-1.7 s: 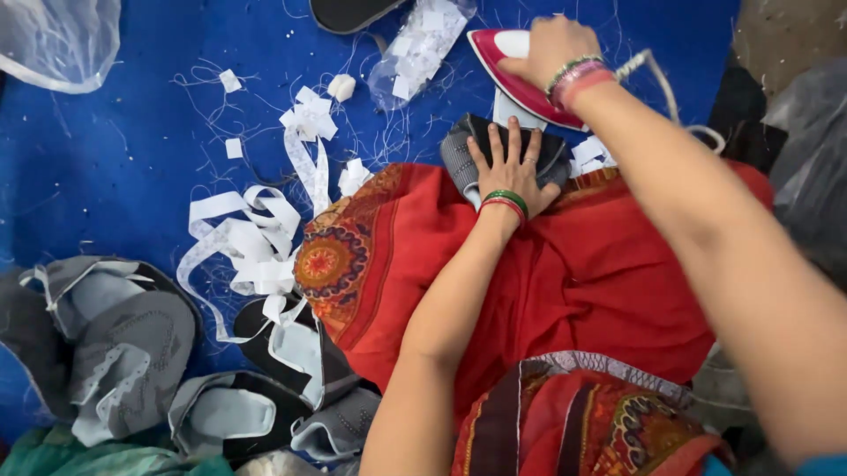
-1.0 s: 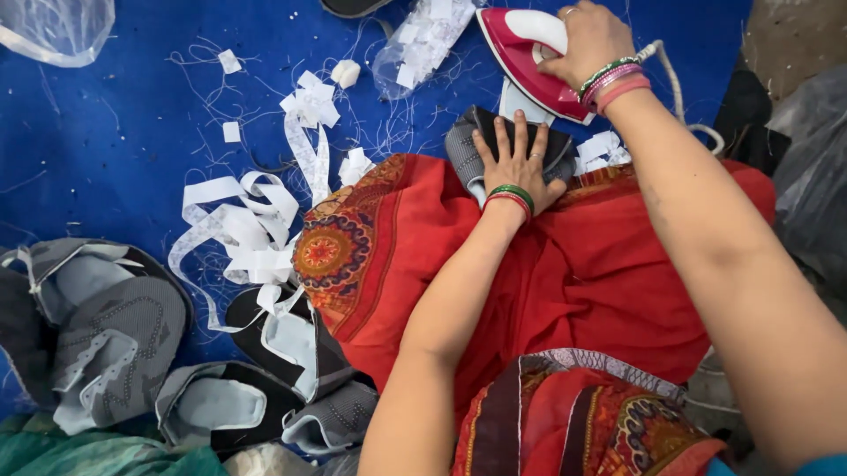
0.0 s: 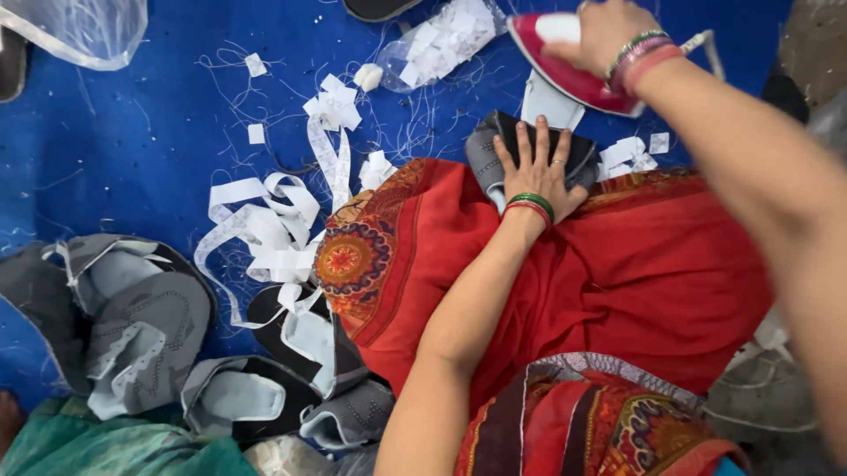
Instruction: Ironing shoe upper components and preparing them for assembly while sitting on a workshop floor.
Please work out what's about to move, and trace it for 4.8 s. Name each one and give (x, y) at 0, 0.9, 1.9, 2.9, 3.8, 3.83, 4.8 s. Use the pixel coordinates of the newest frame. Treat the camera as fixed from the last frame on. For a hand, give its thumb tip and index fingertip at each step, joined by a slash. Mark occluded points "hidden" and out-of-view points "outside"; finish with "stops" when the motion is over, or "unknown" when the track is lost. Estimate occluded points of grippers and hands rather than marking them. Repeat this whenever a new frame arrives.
pink and white iron: (576, 59) hidden outside stops
grey and black shoe upper: (533, 148) (534, 148) (531, 148) (520, 122) hidden hidden hidden
left hand: (582, 192)/(565, 128) (583, 184)/(565, 131) (546, 158)/(553, 123) (539, 151)/(549, 109) (249, 239)/(226, 238) (248, 279)/(214, 280) unknown

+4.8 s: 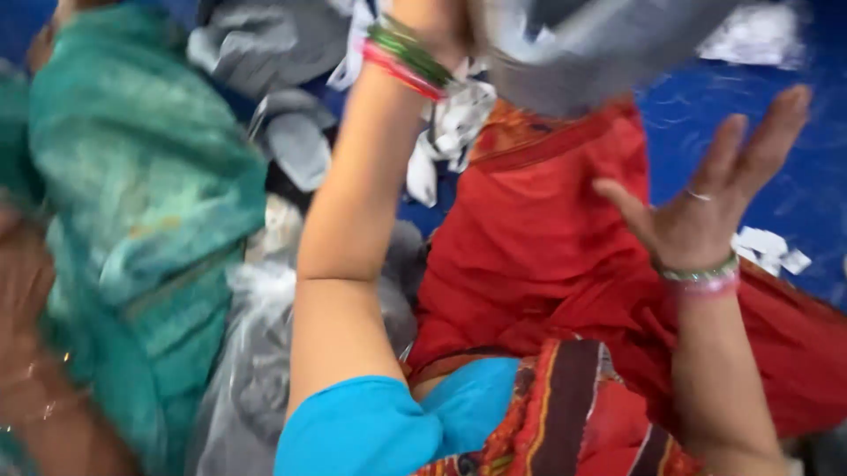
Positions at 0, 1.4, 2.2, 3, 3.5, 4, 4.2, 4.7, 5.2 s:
grey and black shoe upper: hidden (828, 198) (710, 182) (712, 198) (691, 204) (693, 218) (693, 221) (684, 219) (684, 220)
small white label: hidden hidden hidden (664, 34) (740, 89) (765, 157) (774, 180) stops
right hand: (619, 169)/(749, 107) outside (666, 221)/(692, 183) (678, 205)/(690, 194) (677, 212)/(763, 186) (675, 218)/(771, 192) (673, 220)/(785, 191) (672, 224)/(772, 186) outside

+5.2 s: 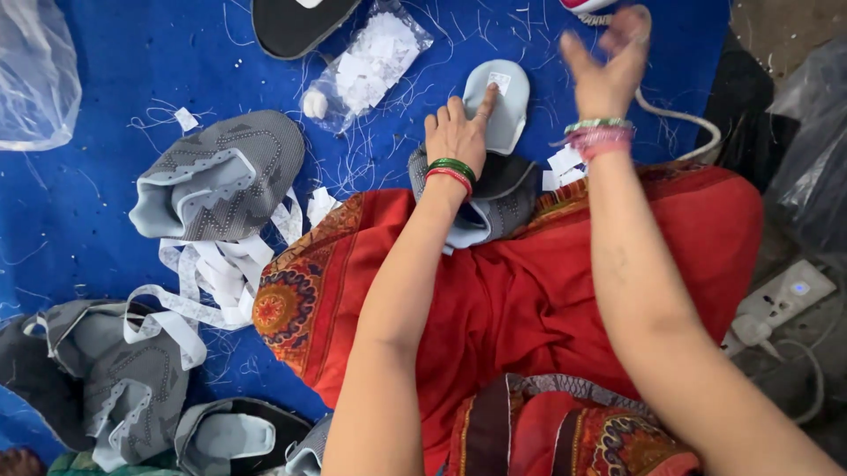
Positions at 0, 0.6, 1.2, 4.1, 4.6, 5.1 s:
pink and white iron: (589, 4) (560, 58) (547, 64) hidden outside (526, 26)
grey and black shoe upper: (479, 172) (483, 171) (473, 165) hidden (431, 116) (474, 129)
left hand: (467, 127)/(494, 84) (472, 124)/(498, 80) (518, 199)/(504, 148) outside (458, 132)/(447, 99) (519, 159)/(504, 103)
right hand: (560, 46)/(608, 18) (514, 80)/(557, 41) (499, 92)/(535, 64) unknown

